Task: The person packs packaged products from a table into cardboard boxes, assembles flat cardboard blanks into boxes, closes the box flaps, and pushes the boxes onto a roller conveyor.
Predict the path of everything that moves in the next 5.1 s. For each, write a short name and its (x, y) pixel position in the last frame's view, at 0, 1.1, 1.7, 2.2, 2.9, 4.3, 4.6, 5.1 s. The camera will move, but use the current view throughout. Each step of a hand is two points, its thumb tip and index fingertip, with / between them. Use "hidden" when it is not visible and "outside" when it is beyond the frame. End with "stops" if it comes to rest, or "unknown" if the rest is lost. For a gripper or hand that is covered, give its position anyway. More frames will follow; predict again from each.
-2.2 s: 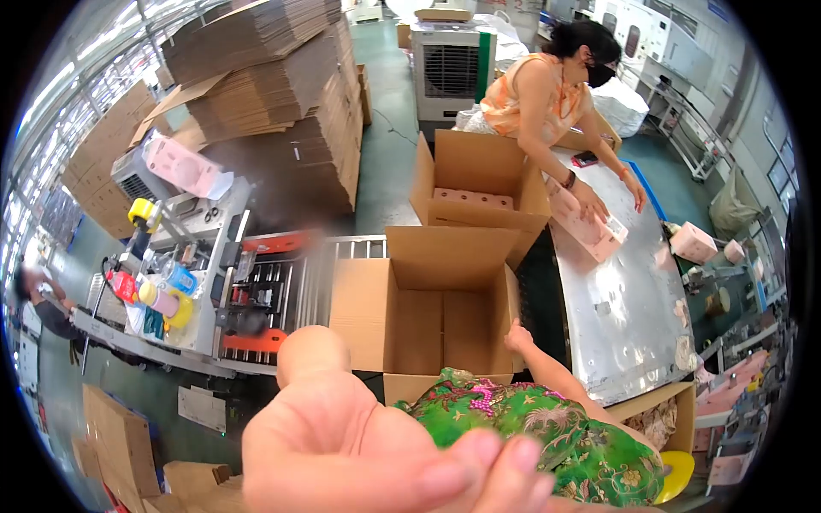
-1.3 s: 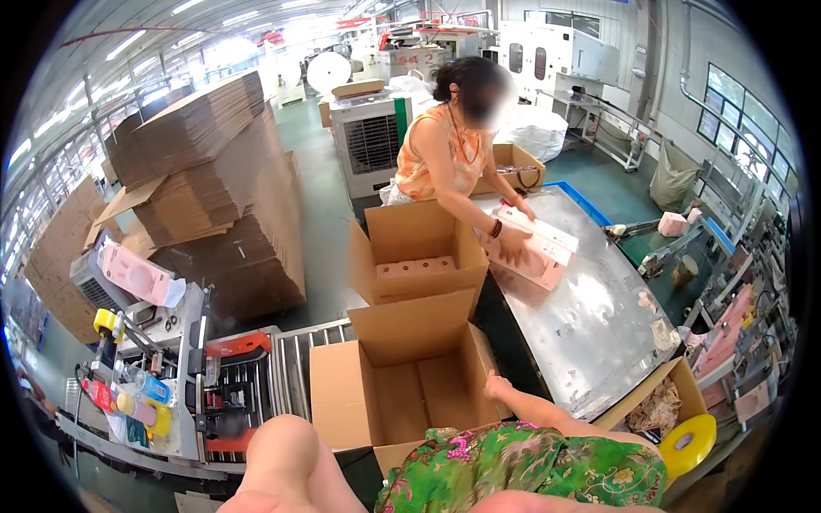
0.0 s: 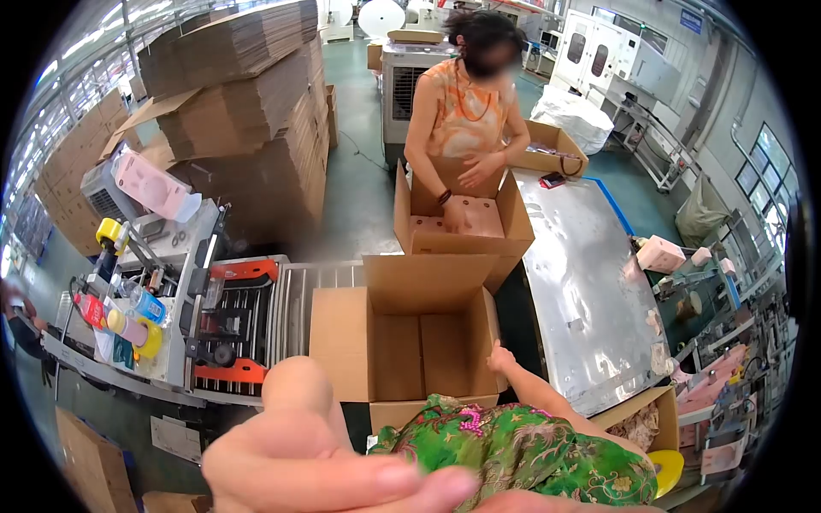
open cardboard box: (418, 342) (418, 338) (414, 343) (418, 307) (409, 339) (410, 333) (430, 332) (404, 300)
left hand: outside/(462, 476) (544, 467)/(536, 468) (494, 512)/(516, 504) outside/(393, 464) outside outside unknown
right hand: (488, 359)/(498, 343) (488, 366)/(492, 355) (484, 364)/(492, 353) (486, 363)/(491, 354) (483, 364)/(490, 354) (481, 367)/(490, 358) (485, 364)/(492, 350) (480, 366)/(490, 357)

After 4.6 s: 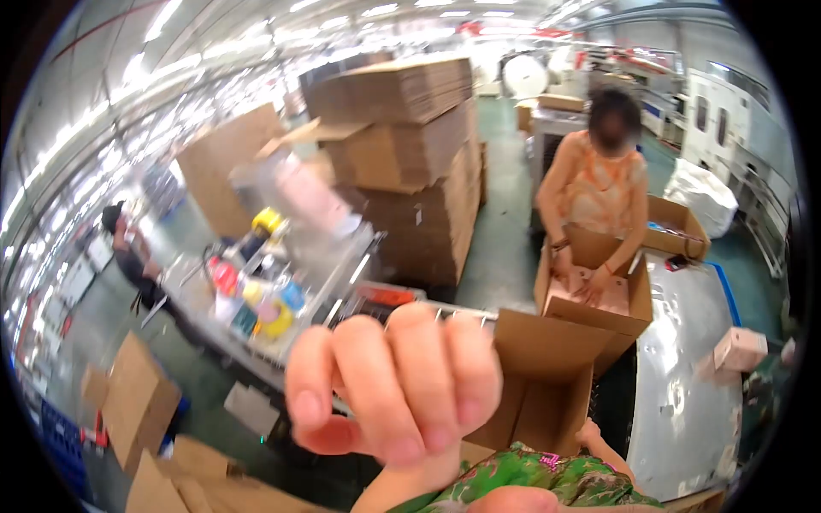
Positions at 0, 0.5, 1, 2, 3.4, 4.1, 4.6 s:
open cardboard box: (539, 391) (524, 356) (525, 394) (537, 429) (541, 439) (530, 400) (537, 394)
left hand: (309, 443)/(318, 430) (643, 479)/(669, 472) (506, 233)/(507, 194) (425, 251)/(405, 227) (495, 446)/(470, 418) (471, 403)/(465, 387) (474, 402)/(467, 384)
right hand: (576, 431)/(587, 420) (571, 432)/(583, 426) (577, 436)/(587, 428) (580, 487)/(590, 478) (588, 479)/(593, 471) (567, 441)/(578, 433) (575, 429)/(584, 421)

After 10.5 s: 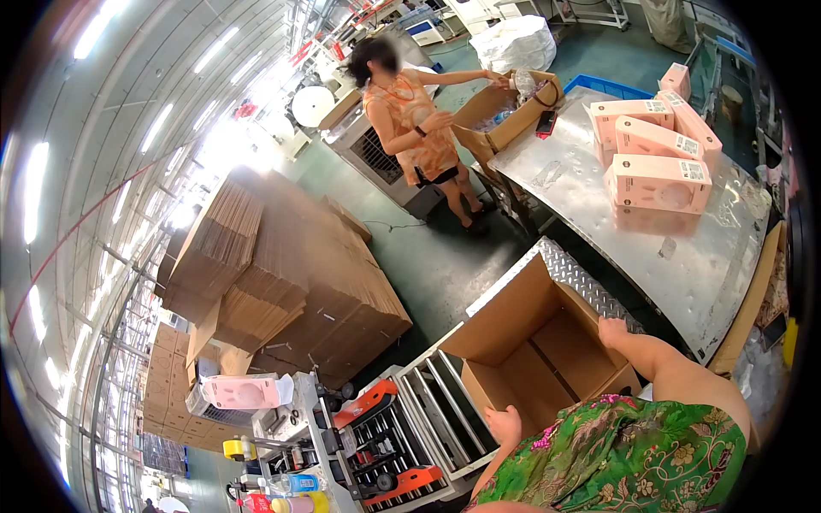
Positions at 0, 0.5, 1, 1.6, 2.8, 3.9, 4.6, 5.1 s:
open cardboard box: (535, 349) (535, 349) (537, 352) (557, 345) (597, 284) (549, 339) stops
pair of pink tissue packs: (658, 162) (658, 162) (658, 162) (658, 162) (670, 217) (634, 270) (539, 352) (544, 375)
left hand: (507, 408)/(486, 409) (507, 408)/(485, 409) (508, 407)/(487, 410) (520, 404)/(497, 399) (618, 243)/(608, 224) (620, 298)/(592, 263) (545, 406)/(542, 398) (522, 375)/(515, 376)
right hand: (603, 329)/(604, 325) (602, 329)/(604, 325) (601, 330)/(603, 326) (617, 330)/(623, 324) (646, 199)/(652, 199) (661, 306)/(656, 275) (578, 382)/(565, 346) (555, 360)/(563, 350)

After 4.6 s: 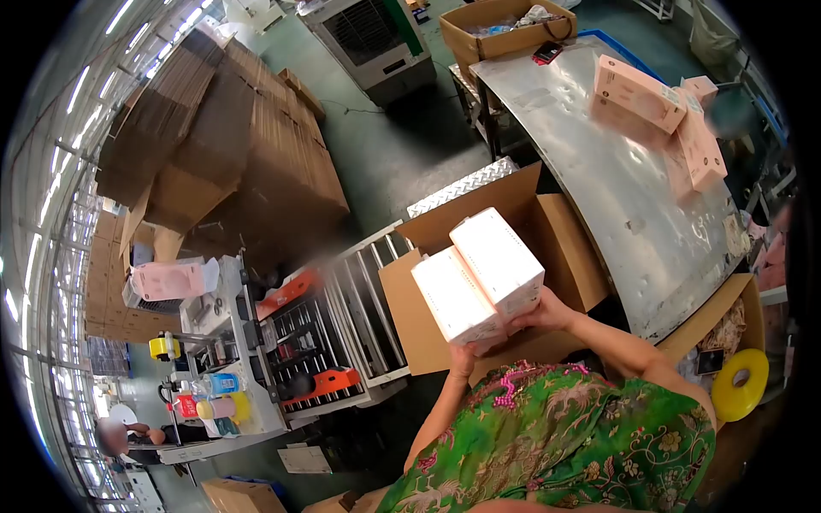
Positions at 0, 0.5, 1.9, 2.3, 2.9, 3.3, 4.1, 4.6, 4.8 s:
open cardboard box: (500, 276) (500, 276) (495, 279) (491, 271) (458, 266) stops
pair of pink tissue packs: (478, 278) (477, 302) (478, 301) (478, 284) stops
pink tissue pack: (638, 95) (638, 95) (638, 95) (638, 95) (627, 91) (615, 141) (631, 227) (595, 225) (515, 233)
pink tissue pack: (698, 144) (698, 144) (698, 144) (698, 144) (698, 144) (698, 144) (661, 225) (635, 229) (589, 251)
left hand: (474, 339)/(471, 328) (454, 296)/(447, 294) (463, 334)/(447, 318) (474, 324)/(452, 308) (528, 262)/(501, 238) (585, 226)/(564, 188) (655, 241)/(630, 198) (614, 231)/(601, 212) (551, 285)/(543, 262)
right hand: (515, 326)/(509, 282) (492, 290)/(502, 281) (496, 308)/(498, 290) (612, 173)/(610, 164) (651, 107)/(659, 80) (654, 154)/(636, 128) (677, 227)/(684, 219) (654, 234)/(659, 200) (610, 274)/(607, 218)

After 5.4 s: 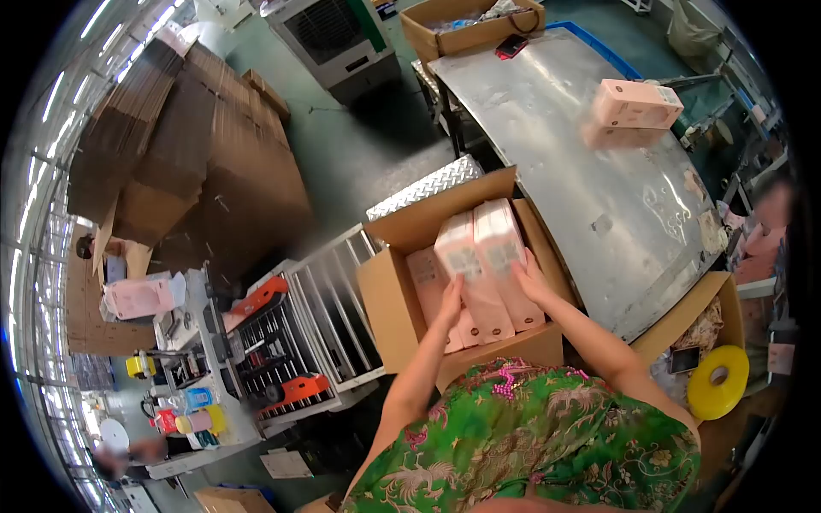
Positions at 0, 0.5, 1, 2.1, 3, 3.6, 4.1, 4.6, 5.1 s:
pink tissue pack: (636, 105) (636, 105) (636, 105) (596, 151) (556, 215) (443, 285) (427, 295) (425, 296) (418, 290)
left hand: (464, 277)/(471, 278) (486, 266)/(467, 235) (510, 317)/(504, 282) (506, 335)/(509, 292) (427, 333)/(393, 320) (422, 327)/(398, 315) (443, 313)/(405, 295) stops
right hand: (511, 265)/(529, 244) (503, 315)/(504, 277) (498, 263)/(497, 253) (612, 161)/(597, 143) (567, 261)/(602, 204) (448, 301)/(451, 267) (517, 307)/(519, 288) (539, 350)/(543, 332) (537, 342)/(535, 328)

